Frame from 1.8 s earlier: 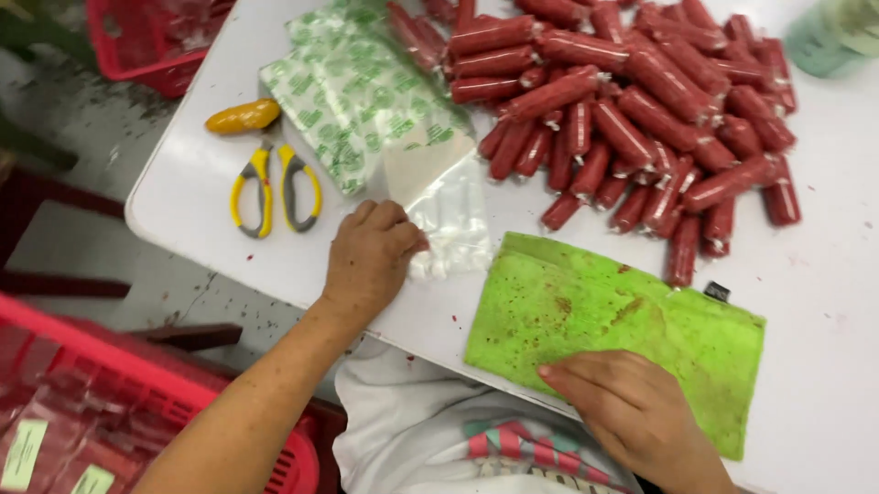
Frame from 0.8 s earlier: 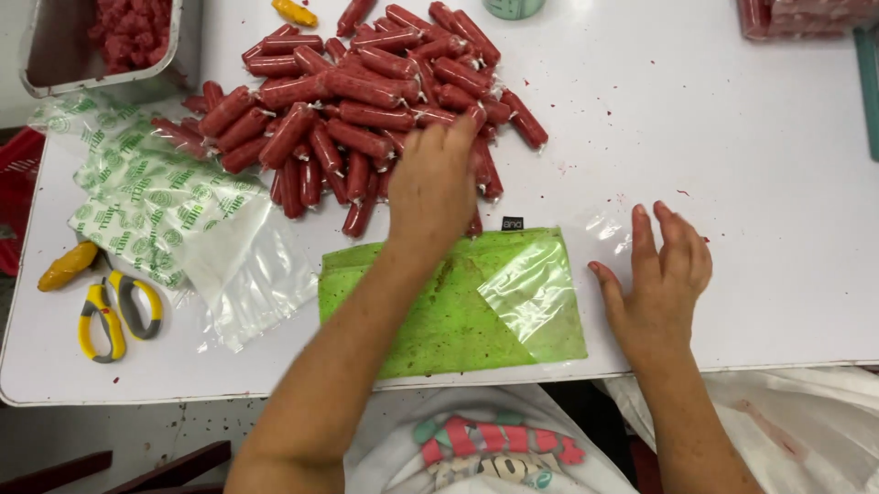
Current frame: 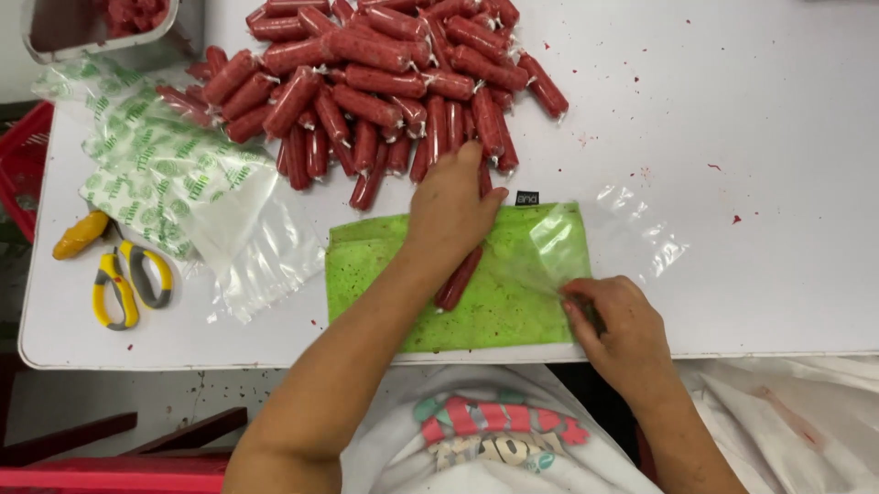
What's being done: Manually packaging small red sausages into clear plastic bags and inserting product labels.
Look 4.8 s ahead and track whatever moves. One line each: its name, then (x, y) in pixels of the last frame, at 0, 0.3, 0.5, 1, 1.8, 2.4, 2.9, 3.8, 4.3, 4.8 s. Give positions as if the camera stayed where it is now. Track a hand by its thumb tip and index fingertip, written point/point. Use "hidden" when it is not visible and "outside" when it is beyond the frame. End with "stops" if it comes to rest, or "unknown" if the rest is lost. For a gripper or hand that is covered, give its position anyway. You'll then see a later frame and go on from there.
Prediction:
clear plastic bag: (604, 247) (582, 246) (600, 235) (606, 230) (597, 231) (599, 233) (540, 239) (540, 252) (515, 262) (502, 262)
small red sausage: (482, 176) (441, 214) (453, 240) (483, 302) (483, 302) hidden hidden hidden hidden hidden
bunch of small red sausages: hidden hidden hidden hidden (454, 126) (498, 270) (505, 351) (461, 312) (477, 281) (511, 261)
left hand: (495, 190)/(480, 169) (447, 239)/(446, 217) (480, 280)/(460, 233) (464, 135)/(443, 95) (490, 159)/(491, 153) (494, 298)/(514, 279) (476, 389)/(510, 306) (473, 318)/(481, 285) (485, 340)/(500, 243) (475, 289)/(501, 232)
right hand: (568, 306)/(568, 290) (580, 303)/(557, 299) (558, 300)/(559, 279) (591, 294)/(570, 279) (589, 295)/(563, 283) (583, 303)/(562, 291) (497, 306)/(501, 282) (503, 323)/(458, 273) (493, 331)/(462, 271) (474, 345)/(436, 319)

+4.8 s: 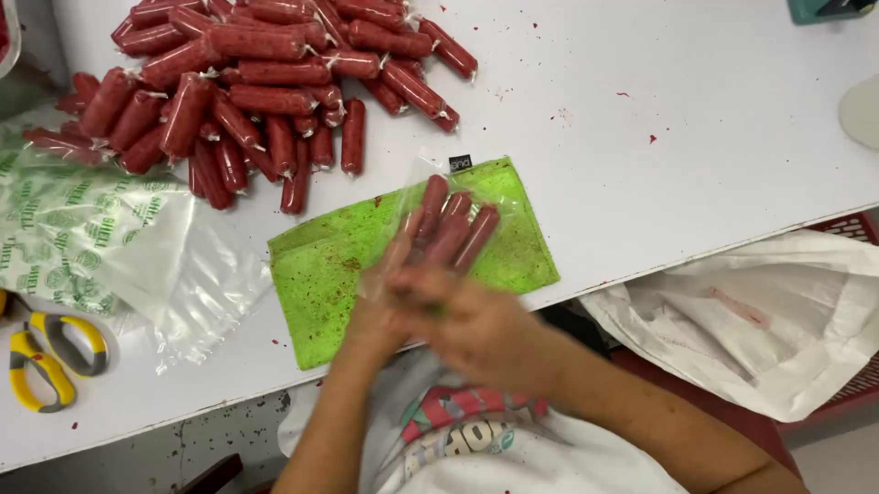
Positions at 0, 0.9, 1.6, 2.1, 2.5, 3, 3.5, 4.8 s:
clear plastic bag: (442, 231) (441, 237) (426, 252) (440, 229) (442, 225) (459, 205) (449, 233) (451, 249)
bunch of small red sausages: (450, 228) (449, 226) (441, 233) (443, 218) (448, 211) (465, 190) (451, 202) (469, 237)
small red sausage: hidden hidden (308, 325) (425, 240) hidden hidden hidden hidden
left hand: (423, 264)/(435, 202) (402, 317)/(414, 265) (296, 311)/(297, 317) (432, 268)/(432, 249) (433, 258)/(427, 238) (399, 252)/(392, 256) (408, 324)/(397, 329) (378, 299)/(345, 253)
right hand: (435, 318)/(389, 302) (454, 225)/(437, 196) (465, 220)/(444, 188) (470, 211)/(450, 154) (443, 184)/(416, 151) (422, 292)/(379, 246) (434, 267)/(407, 242) (433, 209)/(419, 194)

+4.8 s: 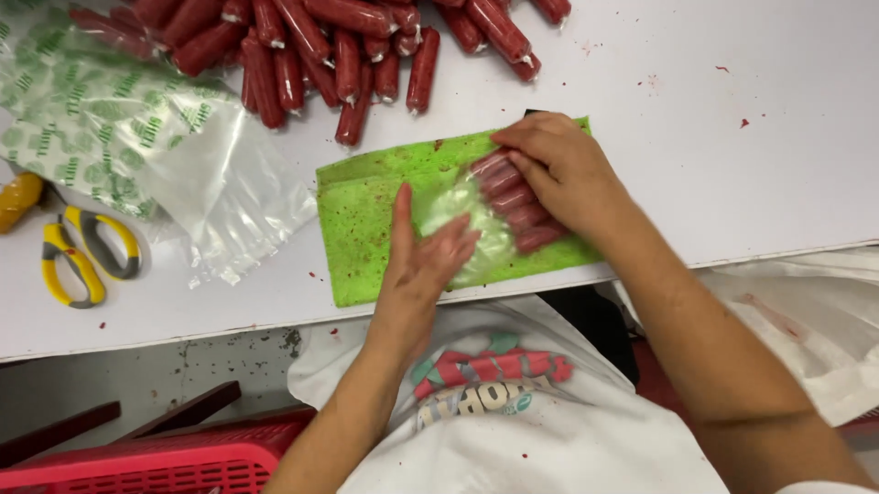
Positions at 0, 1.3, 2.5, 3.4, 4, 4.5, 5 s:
clear plastic bag: (501, 209) (537, 217) (537, 217) (512, 207) (523, 216) (529, 208) (514, 203)
pale green product label: hidden outside (488, 165) (491, 198) (538, 218) (560, 195) (554, 198)
bunch of small red sausages: (519, 200) (568, 220) (568, 220) (539, 207) (541, 217) (545, 207) (544, 209)
left hand: (448, 240)/(405, 191) (382, 273)/(356, 239) (436, 207)/(434, 177) (478, 210)/(476, 209) (520, 231)/(519, 222) (547, 216)/(538, 209) (452, 151)/(448, 148)
right hand: (506, 158)/(493, 140) outside (494, 175)/(514, 168) (549, 273)/(556, 142) (548, 270)/(543, 157) (550, 267)/(540, 166) (515, 151)/(501, 144)

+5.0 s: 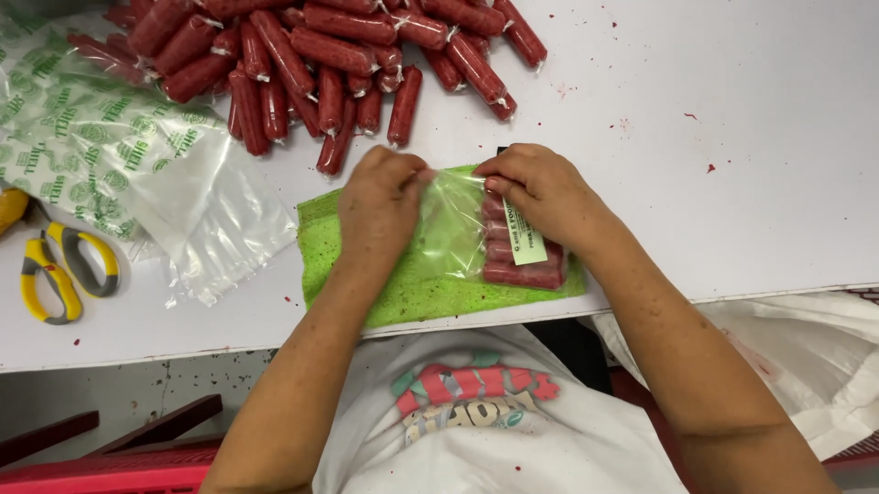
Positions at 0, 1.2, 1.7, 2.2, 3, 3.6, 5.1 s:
clear plastic bag: (492, 229) (506, 230) (522, 239) (558, 238) (523, 243) (501, 252) outside
pale green product label: (525, 229) (543, 234) hidden hidden hidden hidden outside
bunch of small red sausages: (522, 236) (531, 240) (520, 243) (538, 237) (510, 242) (496, 277) outside
left hand: (427, 180)/(424, 176) (449, 264)/(447, 232) (490, 243)/(491, 227) (556, 231)/(566, 200) (377, 292)/(353, 280) (452, 273)/(408, 220) unknown
right hand: (488, 182)/(476, 174) (510, 186)/(513, 176) (580, 247)/(572, 220) (513, 266)/(519, 223) (522, 259)/(527, 216) (554, 254)/(584, 215) outside

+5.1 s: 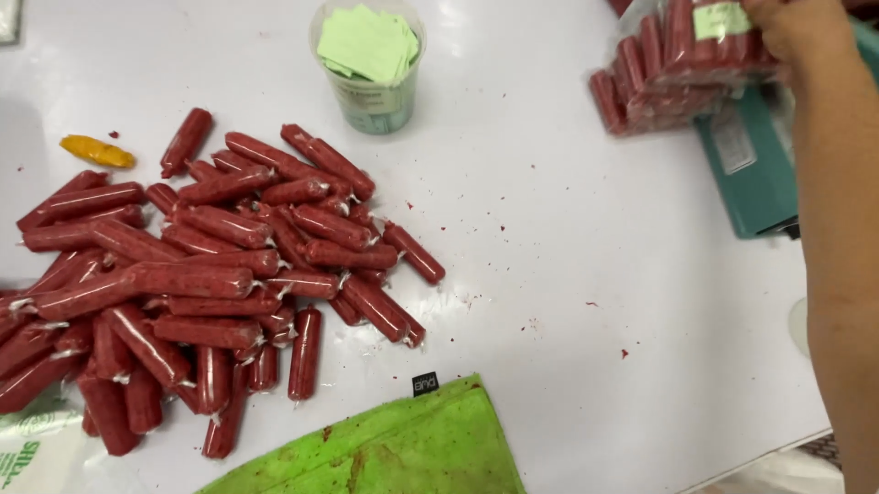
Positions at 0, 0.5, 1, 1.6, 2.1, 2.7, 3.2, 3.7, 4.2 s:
clear plastic bag: (700, 38) (667, 71) hidden hidden hidden hidden hidden hidden hidden
clear plastic bag: hidden hidden outside outside outside (516, 493) (531, 482) (500, 461) (498, 451)
bunch of small red sausages: (714, 38) (670, 71) hidden hidden hidden hidden hidden hidden hidden

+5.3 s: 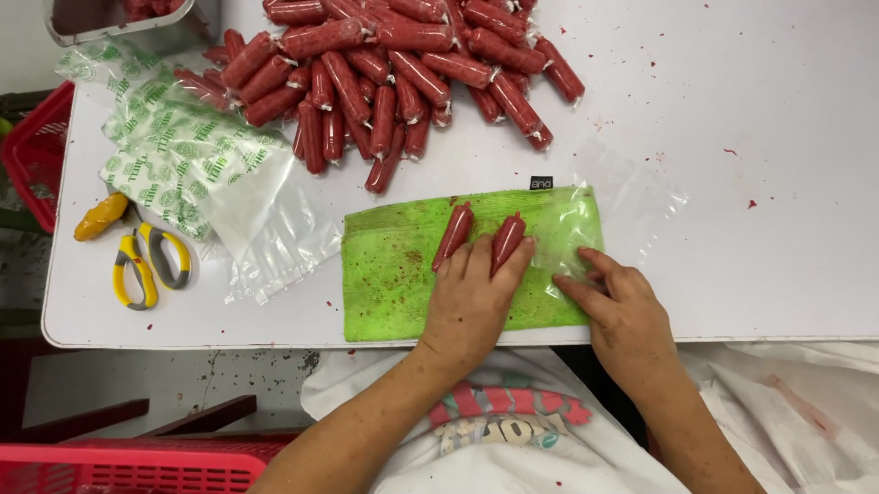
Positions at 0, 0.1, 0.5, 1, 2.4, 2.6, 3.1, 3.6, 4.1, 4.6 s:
clear plastic bag: (607, 220) (610, 217) (614, 211) (564, 223) (608, 243) (589, 261) (546, 234) (523, 250) (532, 251) (509, 245)
small red sausage: (505, 243) (505, 246) (448, 224) (508, 307) hidden hidden hidden hidden hidden hidden
small red sausage: (453, 235) (454, 236) (426, 185) (502, 279) hidden hidden hidden hidden hidden hidden
bunch of small red sausages: hidden hidden hidden (513, 319) (512, 273) (524, 282) (544, 248) (538, 243) (538, 246) (519, 237)
left hand: (512, 270)/(525, 236) (510, 272)/(529, 244) (458, 244)/(448, 194) (498, 344)/(511, 275) (534, 291)/(519, 239) (524, 326)/(523, 237) (544, 253)/(545, 196) (509, 310)/(523, 251) (529, 291)/(518, 275) (508, 297)/(501, 269)
right hand: (591, 288)/(561, 281) (591, 294)/(560, 278) (595, 293)/(577, 243) (544, 327)/(527, 254) (537, 299)/(508, 249) (542, 304)/(519, 247) (521, 338)/(485, 267) (572, 250)/(568, 228) (568, 235)/(570, 215) (567, 235)/(552, 212)

